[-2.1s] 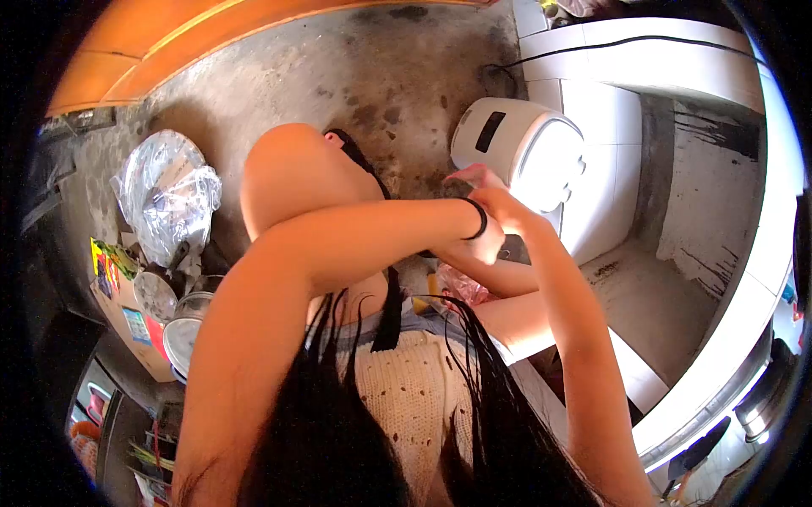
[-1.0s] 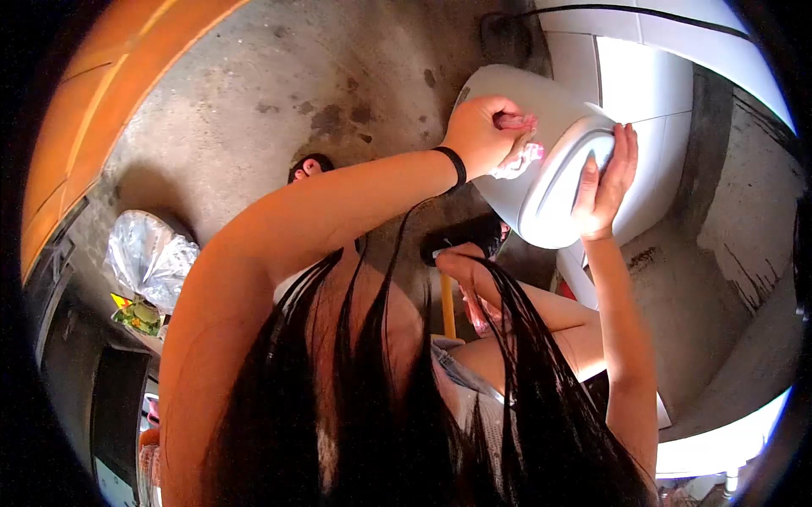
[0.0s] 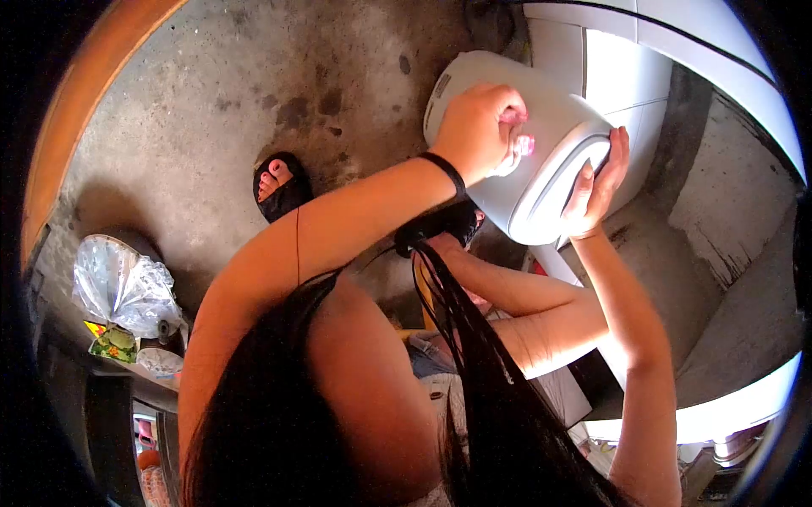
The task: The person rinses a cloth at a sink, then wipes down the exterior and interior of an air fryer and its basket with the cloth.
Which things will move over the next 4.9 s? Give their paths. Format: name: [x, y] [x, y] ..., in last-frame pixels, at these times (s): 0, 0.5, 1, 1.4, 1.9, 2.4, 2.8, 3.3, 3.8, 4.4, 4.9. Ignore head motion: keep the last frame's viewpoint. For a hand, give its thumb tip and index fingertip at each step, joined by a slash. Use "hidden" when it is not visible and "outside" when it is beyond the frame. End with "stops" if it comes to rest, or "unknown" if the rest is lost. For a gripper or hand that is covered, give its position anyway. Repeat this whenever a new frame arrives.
light blue air fryer: [533, 142] [528, 145] [521, 142] [530, 145] [518, 141] [517, 142] [516, 142] [516, 144] [523, 142] stops
pink and white cloth: [516, 142] [457, 93] [524, 87] [529, 56] [433, 99] [461, 61] [423, 144] [469, 64] [452, 39] [439, 49] [410, 71]
left hand: [515, 119]/[521, 117] [449, 72]/[445, 60] [547, 176]/[569, 170] [577, 100]/[594, 93] [486, 134]/[493, 98] [532, 105]/[526, 63] [485, 222]/[468, 140] [524, 104]/[538, 85] [503, 67]/[507, 59] [470, 81]/[484, 61] [473, 88]/[473, 71]

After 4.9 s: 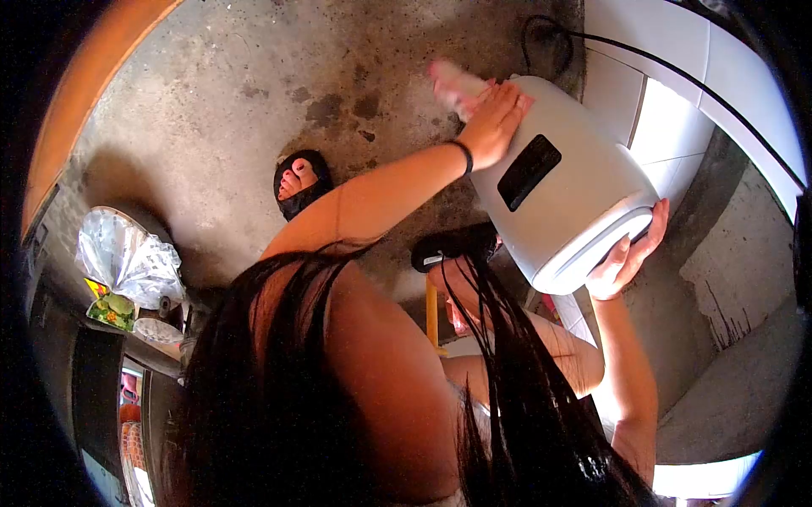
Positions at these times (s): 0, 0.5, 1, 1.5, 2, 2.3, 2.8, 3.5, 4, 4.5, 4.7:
light blue air fryer: [561, 185] [553, 187] [581, 197] [581, 197] [580, 199] [575, 180] [562, 174] [558, 195] [537, 165] [524, 169] [525, 152]
black air fryer basket with handle: hidden hidden hidden [624, 359] [625, 297] [631, 284] [628, 281] [620, 314] [625, 287] [629, 284] [621, 279]
pink and white cloth: [459, 89] [467, 204] [545, 472] [561, 377] [560, 309] [603, 266] [617, 209] [602, 224] [575, 295] [635, 136] [571, 268]
left hand: [523, 122]/[525, 101] [458, 169]/[469, 174] [606, 501]/[603, 459] [561, 407]/[564, 378] [550, 300]/[630, 270] [546, 285]/[635, 252] [527, 279]/[624, 254] [551, 301]/[639, 281] [529, 282]/[622, 241] [516, 290]/[611, 244] [510, 279]/[605, 225]
right hand: [627, 240]/[661, 204] [628, 241]/[662, 217] [570, 446]/[578, 419] [559, 367]/[555, 351] [558, 315]/[566, 301] [591, 271]/[606, 265] [619, 215]/[621, 200] [591, 235]/[610, 216] [549, 315]/[581, 292] [626, 141]/[608, 109] [544, 284]/[580, 264]

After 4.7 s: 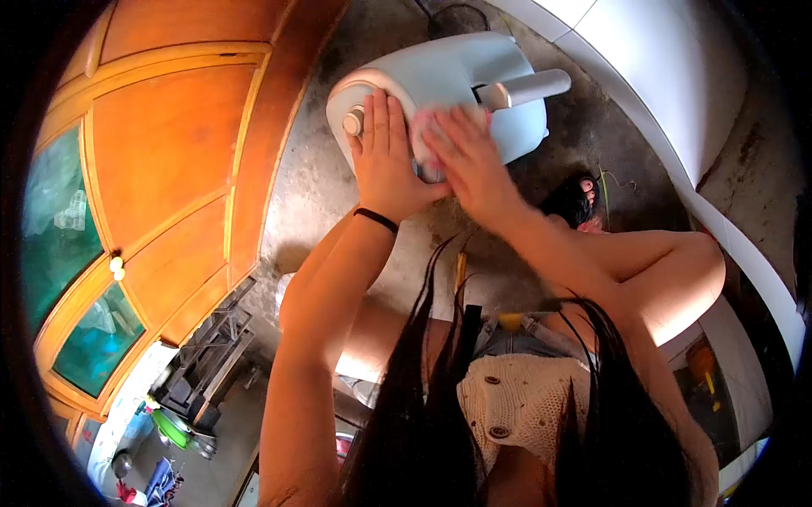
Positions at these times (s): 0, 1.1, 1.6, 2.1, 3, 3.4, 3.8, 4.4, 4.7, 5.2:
light blue air fryer: [434, 104] [438, 102] [442, 103] [441, 102] [440, 101] [446, 102] [450, 98] [441, 99] [443, 101] [444, 94]
black air fryer basket with handle: [507, 99] [525, 96] [533, 97] [530, 95] [526, 93] [535, 85] [541, 84] [528, 77] [531, 78] [532, 71]
pink and white cloth: [439, 134] [498, 119] [546, 78] [536, 68] [484, 142] [527, 109] [530, 115] [538, 93] [523, 105] [528, 97]
left hand: [448, 177]/[395, 100] [450, 169]/[389, 94] [464, 171]/[395, 94] unknown
right hand: [440, 160]/[425, 128] [495, 142]/[488, 115] [530, 85]/[522, 66] [512, 89]/[501, 71] [473, 170]/[485, 138] [514, 132]/[527, 112] [518, 139]/[529, 122] [534, 110]/[535, 103] [523, 122]/[524, 115] [528, 107]/[529, 104]

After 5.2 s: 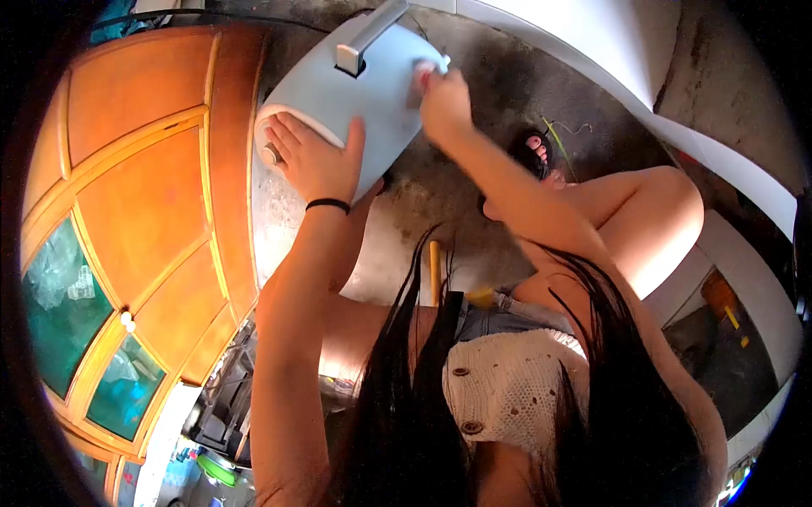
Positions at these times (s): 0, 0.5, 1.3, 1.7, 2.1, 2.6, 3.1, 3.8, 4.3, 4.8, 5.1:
light blue air fryer: [351, 101] [353, 103] [356, 104] [355, 103] [349, 103] [350, 105] [345, 105] [336, 106] [339, 118] stops
black air fryer basket with handle: [383, 56] [381, 58] [379, 54] [377, 55] [371, 52] [373, 52] [370, 52] [367, 54] [366, 66] stops
pink and white cloth: [425, 76] [399, 103] [418, 91] [425, 117] [434, 93] [438, 89] [445, 84] [372, 110] [341, 110] [356, 166] [423, 125]
left hand: [358, 120]/[279, 112] [355, 125]/[278, 116] [355, 122]/[278, 115] [355, 122]/[276, 115] [353, 117]/[273, 114] [355, 117]/[273, 117] [352, 120]/[274, 117] [336, 116]/[272, 117] [318, 118]/[272, 118] [307, 113]/[263, 115] [316, 115]/[269, 115]
right hand: [427, 86]/[430, 82] [404, 118]/[404, 110] [419, 100]/[421, 102] [422, 125]/[423, 125] [435, 104]/[434, 104] [436, 98]/[438, 101] [439, 94]/[443, 90] [380, 123]/[376, 102] [346, 125]/[341, 111] [355, 181]/[357, 150] [413, 140]/[417, 129]

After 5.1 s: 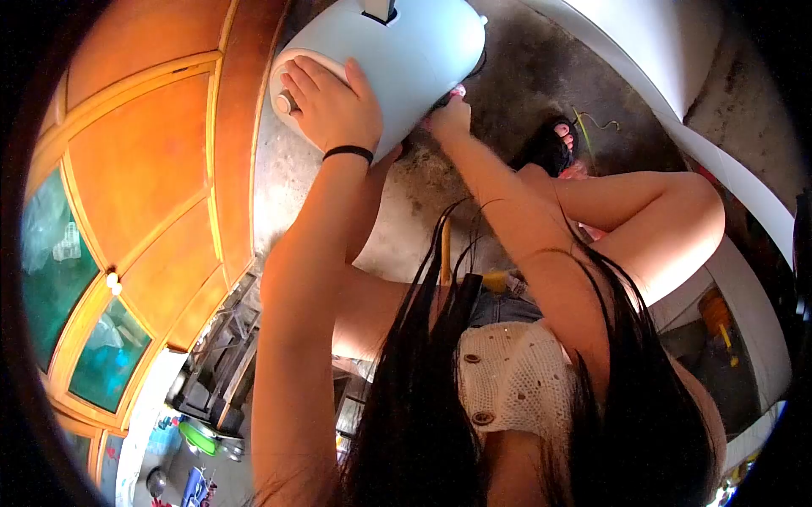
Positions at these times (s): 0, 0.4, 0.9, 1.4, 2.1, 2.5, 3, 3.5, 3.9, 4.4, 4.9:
light blue air fryer: [377, 68] [377, 69] [376, 60] [383, 51] [383, 55] [380, 62] [405, 47] [434, 46] [454, 77] [450, 70] [422, 55]
black air fryer basket with handle: [414, 18] [416, 24] [412, 12] [421, 8] [421, 4] [444, 39] [497, 41] [525, 67] [531, 115] [517, 105] [537, 112]
pink and white cloth: [454, 95] [395, 157] [396, 103] [403, 73] [474, 34] [425, 9] hidden hidden hidden hidden hidden
left hand: [354, 63]/[298, 58] [356, 63]/[298, 57] [352, 60]/[295, 56] [357, 66]/[299, 59] [360, 66]/[303, 60] [407, 96]/[327, 61] [463, 101]/[456, 16] [468, 116]/[503, 43] [509, 133]/[451, 38] [510, 114]/[421, 15] [456, 66]/outside
right hand: [442, 109]/[447, 99] [399, 157]/[395, 161] [400, 129]/[396, 90] [408, 103]/[392, 66] [469, 58]/[479, 29] [466, 34]/[425, 14] [522, 49]/[505, 33] [526, 98]/[529, 84] [520, 134]/[530, 122] [505, 135]/[514, 120] [567, 170]/[576, 150]

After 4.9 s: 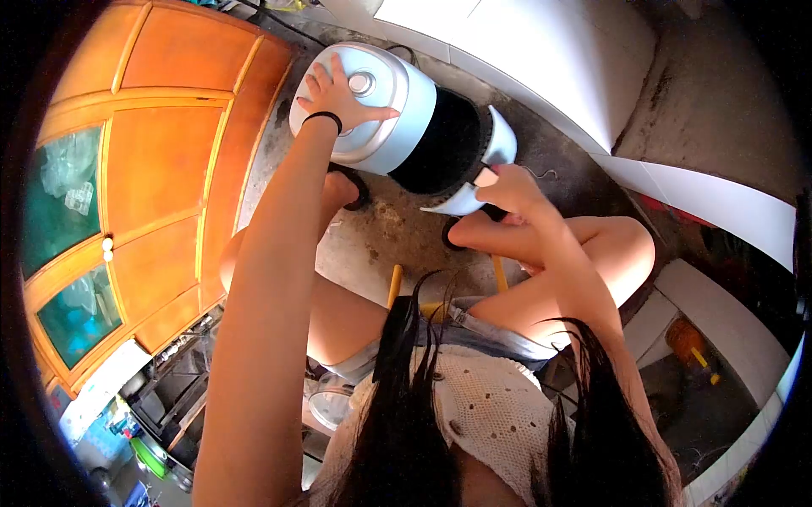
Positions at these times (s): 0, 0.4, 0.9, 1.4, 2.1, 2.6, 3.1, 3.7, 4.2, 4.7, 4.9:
light blue air fryer: [365, 109] [347, 112] [347, 112] [347, 112] [347, 112] [347, 112] [347, 112] [387, 116] [368, 100] stops
black air fryer basket with handle: [454, 152] [509, 156] [514, 150] [527, 154] [513, 157] [415, 222] [528, 237] [677, 221] [660, 211] [657, 195] [646, 144]
pink and white cloth: hidden hidden hidden hidden hidden hidden [562, 404] [651, 342] [644, 333] [647, 313] [650, 261]
left hand: [391, 119]/[332, 56] [373, 110]/[318, 55] [378, 94]/[347, 61] [404, 134]/[380, 97] [431, 217]/[409, 168] [416, 284]/[408, 243] [435, 249]/[407, 204] [411, 155]/[370, 93] [348, 121]/[311, 62] [363, 121]/[312, 61] [381, 121]/[338, 62]
right hand: [479, 194]/[493, 183] [556, 253]/[563, 236] [559, 312]/[566, 278] [552, 348]/[571, 326] [538, 330]/[551, 289] [520, 429]/[542, 405] [563, 390]/[570, 348] [668, 347]/[669, 300] [661, 338]/[659, 292] [665, 315]/[660, 274] [673, 247]/[655, 222]

